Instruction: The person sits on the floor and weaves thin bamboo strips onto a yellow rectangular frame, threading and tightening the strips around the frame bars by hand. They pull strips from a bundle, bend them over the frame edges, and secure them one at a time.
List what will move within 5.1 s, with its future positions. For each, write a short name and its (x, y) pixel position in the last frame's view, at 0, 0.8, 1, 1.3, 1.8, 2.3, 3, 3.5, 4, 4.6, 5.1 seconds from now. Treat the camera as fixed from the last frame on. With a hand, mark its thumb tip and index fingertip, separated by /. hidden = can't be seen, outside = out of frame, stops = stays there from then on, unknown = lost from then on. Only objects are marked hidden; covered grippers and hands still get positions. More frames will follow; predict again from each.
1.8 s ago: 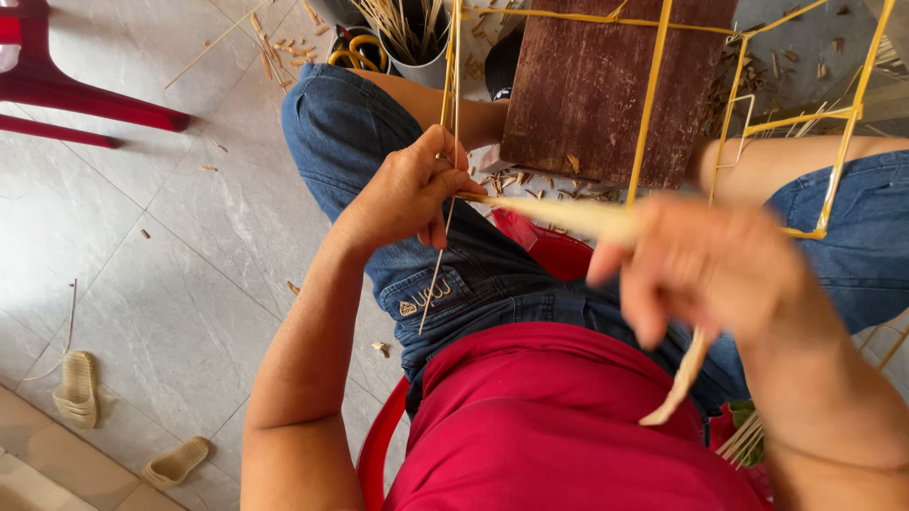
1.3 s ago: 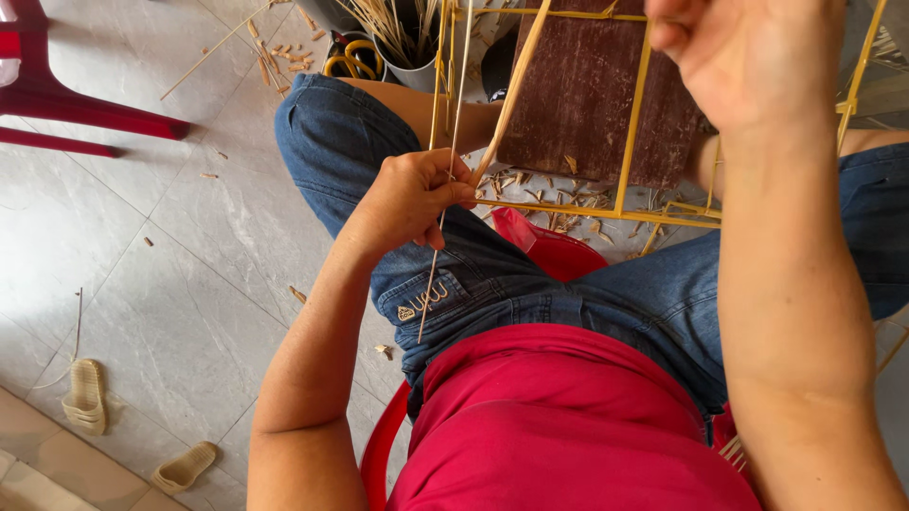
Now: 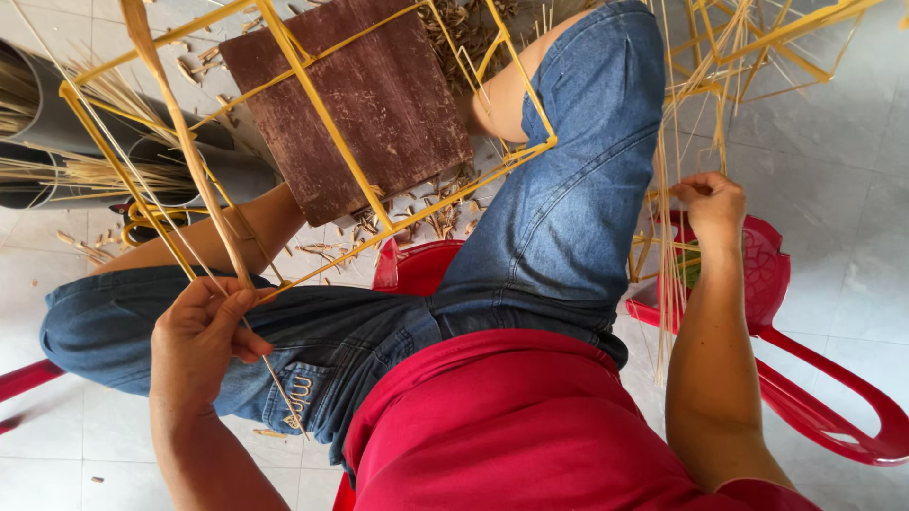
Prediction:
yellow rectangular frame: (315, 102) (339, 118) (338, 123) (341, 130) (342, 127) (336, 126) (336, 133) (335, 126) (340, 115) (328, 121) (331, 122)
flat tan binding strip: (170, 106) (212, 156) (217, 164) (227, 182) (232, 184) (225, 183) (233, 189) (222, 175) (213, 145) (349, 143) (369, 325)
thin bamboo stick: (135, 177) (208, 195) (220, 201) (228, 212) (235, 212) (231, 213) (234, 219) (227, 207) (223, 192) (215, 193) (207, 198)
thin bamboo stick: (676, 156) (627, 170) (469, 76) (393, 115) (278, 172) (271, 199) (270, 205) (249, 196) (247, 173) (221, 182) (189, 215)
left hand: (242, 291)/(248, 291) (254, 274)/(255, 277) (258, 271)/(259, 274) (260, 270)/(259, 272) (263, 267)/(261, 268) (261, 266)/(259, 268) (261, 268)/(249, 264) (257, 262)/(253, 265) (263, 267)/(279, 258) (263, 268)/(276, 275) (265, 276)/(275, 279)
right hand: (676, 184)/(682, 178) (631, 51)/(626, 47) outside unknown

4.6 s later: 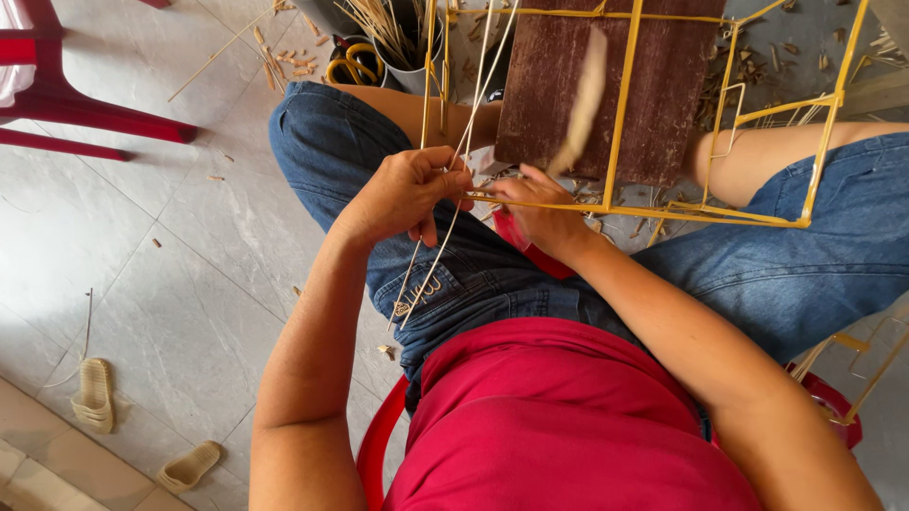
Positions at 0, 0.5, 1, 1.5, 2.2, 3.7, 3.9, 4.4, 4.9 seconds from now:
yellow rectangular frame: (622, 88) (626, 91) (626, 87) (625, 88) (629, 88) (626, 88) (629, 92) (625, 88) (616, 48)
flat tan binding strip: (584, 114) (535, 283) (513, 47) (534, 65) (632, 110) (608, 192) (603, 100) (560, 39) (552, 16)
thin bamboo stick: (477, 88) (470, 88) (480, 86) (480, 87) (483, 88) (464, 91) (464, 92) (455, 75) (449, 29)
thin bamboo stick: (489, 82) (446, 93) (453, 86) (458, 90) (457, 91) (472, 91) (476, 92) (471, 78) (463, 30)
left hand: (466, 175)/(467, 187) (464, 184)/(465, 191) (472, 184)/(460, 191) (474, 177)/(461, 195) (476, 192)/(469, 190) (472, 181)/(462, 169) (477, 192)/(474, 177) (483, 187)/(481, 196) (464, 158)/(461, 164)
right hand: (498, 200)/(497, 188) (501, 292)/(516, 290) (560, 189)/(532, 200) (487, 204)/(485, 169) (592, 123)/(595, 129) (614, 192)/(586, 216) (632, 96)/(579, 108) outside (874, 342)/(873, 336)

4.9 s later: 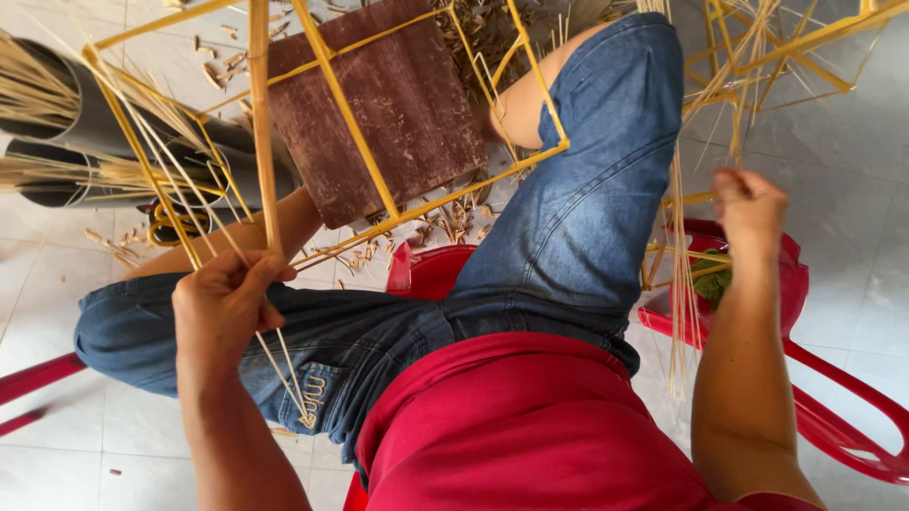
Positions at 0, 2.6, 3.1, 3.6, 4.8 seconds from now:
yellow rectangular frame: (335, 97) (356, 111) (355, 118) (356, 114) (359, 110)
flat tan binding strip: (261, 106) (250, 142) (253, 156) (245, 151) (249, 136)
thin bamboo stick: (178, 170) (220, 203) (223, 211) (216, 201) (213, 204)
thin bamboo stick: (192, 163) (239, 192) (244, 197) (227, 195) (225, 198)
thin bamboo stick: hidden (304, 162) (287, 181) (280, 174) (240, 189)
left hand: (272, 256)/(278, 261) (282, 232)/(289, 236) (285, 230)/(287, 231) (282, 231)/(273, 234) (284, 233)/(299, 223)
right hand: (723, 175)/(721, 171) (277, 74)/(281, 86) (275, 155)/(280, 159) (269, 164)/(275, 168) (330, 240)/(285, 199)

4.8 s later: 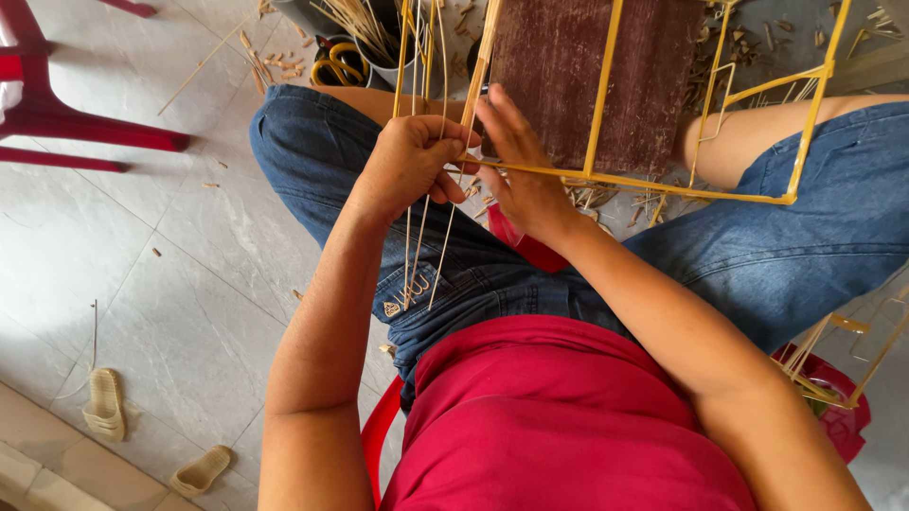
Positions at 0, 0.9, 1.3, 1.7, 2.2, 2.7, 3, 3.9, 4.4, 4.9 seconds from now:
yellow rectangular frame: (606, 64) (609, 51) (609, 51) (609, 50) (608, 52) (612, 51) (595, 62) (581, 42) stops
flat tan binding strip: (489, 31) (516, 201) (523, 34) (524, 163) (587, 112) (566, 42) (548, 39) (537, 17) stops
thin bamboo stick: (416, 78) (417, 70) (417, 67) (417, 65) (421, 62) (425, 55) (414, 52) (407, 30) stops
thin bamboo stick: (429, 78) (425, 69) (426, 67) (427, 65) (440, 61) (444, 60) (441, 61) (427, 44) stops
thin bamboo stick: (446, 78) (444, 69) (442, 66) (446, 64) (469, 61) (472, 62) (464, 61) (451, 51) stops
thin bamboo stick: hidden hidden hidden hidden hidden hidden hidden (831, 290) (864, 310) (895, 322)
left hand: (459, 141)/(474, 140) (471, 164)/(464, 151) (477, 141)/(463, 151) (471, 133)/(472, 156) (442, 141)/(435, 101) (485, 146)/(481, 144) (472, 154)/(471, 167) (456, 150)/(455, 160) stops
right hand: (487, 171)/(480, 110) (520, 183)/(489, 208) (510, 201)/(509, 151) (507, 190)/(503, 194) (611, 114)/(555, 120) (602, 28)/(537, 36) (830, 121)/(777, 100) (809, 330)/(815, 330) (842, 347)/(844, 341) (875, 366)/(876, 355)

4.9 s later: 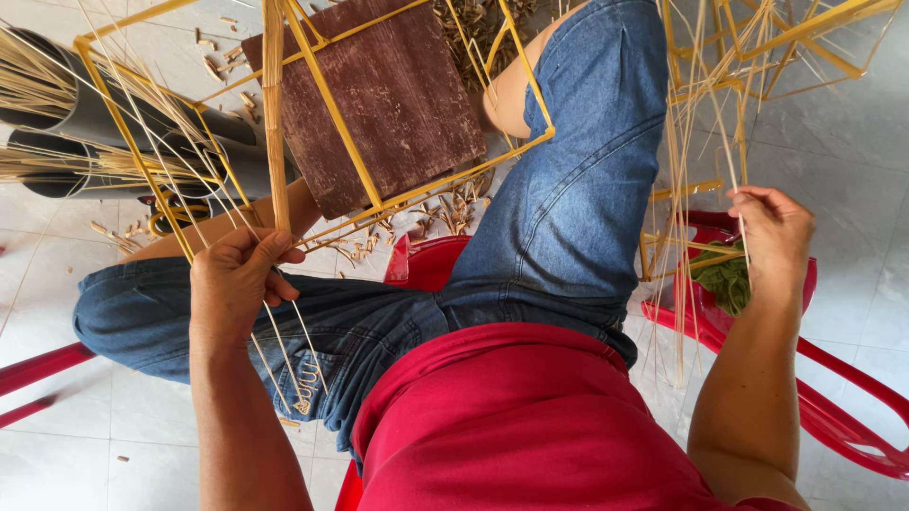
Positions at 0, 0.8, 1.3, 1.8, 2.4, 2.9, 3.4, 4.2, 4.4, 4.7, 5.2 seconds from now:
yellow rectangular frame: (324, 94) (337, 102) (344, 105) (344, 104) (342, 112) (350, 106) (342, 103) (341, 100) (342, 103) (340, 101) (326, 108)
flat tan binding strip: (274, 99) (272, 108) (262, 120) (260, 122) (266, 145) (274, 123) (329, 183) (299, 110) (299, 114) (373, 201) (351, 194)
thin bamboo stick: (165, 170) (182, 180) (199, 189) (206, 195) (209, 199) (207, 191) (203, 186) (200, 181) (202, 182) (199, 178) (186, 184)
thin bamboo stick: (193, 170) (211, 170) (214, 183) (221, 183) (227, 190) (226, 182) (218, 178) (214, 174) (218, 174) (213, 172) (197, 179)
thin bamboo stick: (217, 163) (230, 165) (243, 166) (249, 167) (254, 173) (249, 166) (245, 162) (235, 163) (233, 167) (232, 163) (219, 169)
thin bamboo stick: (729, 156) (677, 201) hidden hidden (301, 164) (296, 147) (281, 145) (264, 151) (266, 152) (262, 150) (253, 154)
left hand: (277, 231)/(288, 239) (286, 223)/(296, 227) (292, 215)/(299, 225) (291, 214)/(297, 218) (290, 213)/(295, 216) (295, 215)/(303, 204) (296, 212)/(309, 222) (303, 212)/(302, 222) (303, 211)/(311, 221) (301, 209)/(319, 226) (247, 228)/(239, 203)
right hand: (738, 199)/(733, 190) (674, 62)/(666, 58) unknown

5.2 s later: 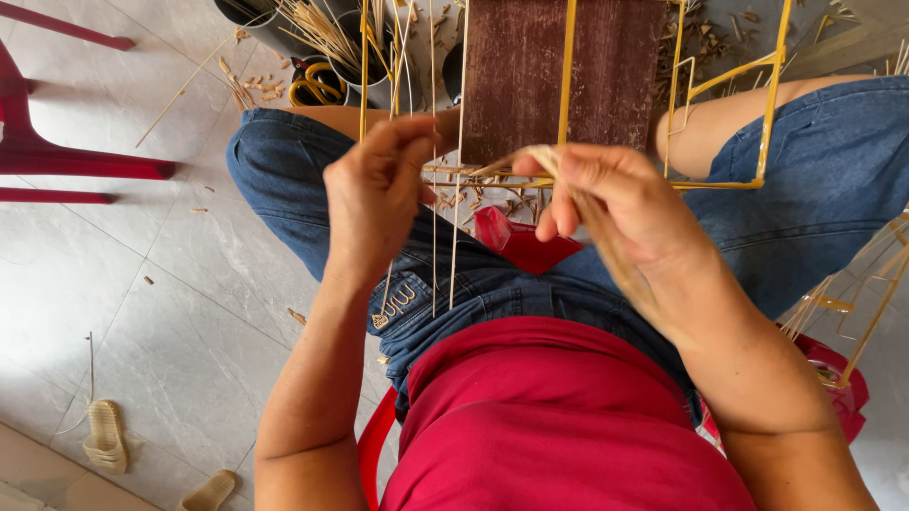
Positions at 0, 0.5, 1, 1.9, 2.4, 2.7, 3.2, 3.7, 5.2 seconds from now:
yellow rectangular frame: (568, 64) (564, 59) (551, 58) (543, 50) (545, 50) (544, 51) (544, 53) (546, 50) (554, 75)
flat tan binding strip: (551, 159) (533, 63) (530, 49) (529, 37) (531, 37) (528, 37) (528, 39) (531, 36) (526, 59)
thin bamboo stick: (398, 74) (395, 65) (390, 55) (390, 43) (389, 43) (390, 44) (389, 46) (390, 44) (390, 87)
thin bamboo stick: (433, 74) (434, 73) (425, 68) (432, 65) (432, 64) (431, 65) (430, 67) (432, 64) (420, 87)
thin bamboo stick: (464, 74) (451, 70) (436, 73) (433, 78) (433, 78) (432, 78) (431, 80) (433, 78) (449, 89)
thin bamboo stick: hidden hidden hidden (827, 274) (828, 266) (841, 274) (854, 276) (854, 273) (831, 434)
left hand: (427, 142)/(429, 115) (475, 163)/(472, 154) (466, 162)/(465, 173) (458, 162)/(458, 170) (459, 162)/(460, 169) (459, 161)/(457, 171) (459, 161)/(458, 170) (460, 162)/(459, 170) (473, 158)/(472, 166)
right hand: (572, 156)/(534, 176) (563, 64)/(515, 75) outside (813, 299)/(812, 300) (816, 288)/(818, 286) (827, 291)/(825, 289) (842, 295)/(841, 290) (841, 299)/(846, 293) (834, 62)/(828, 62)

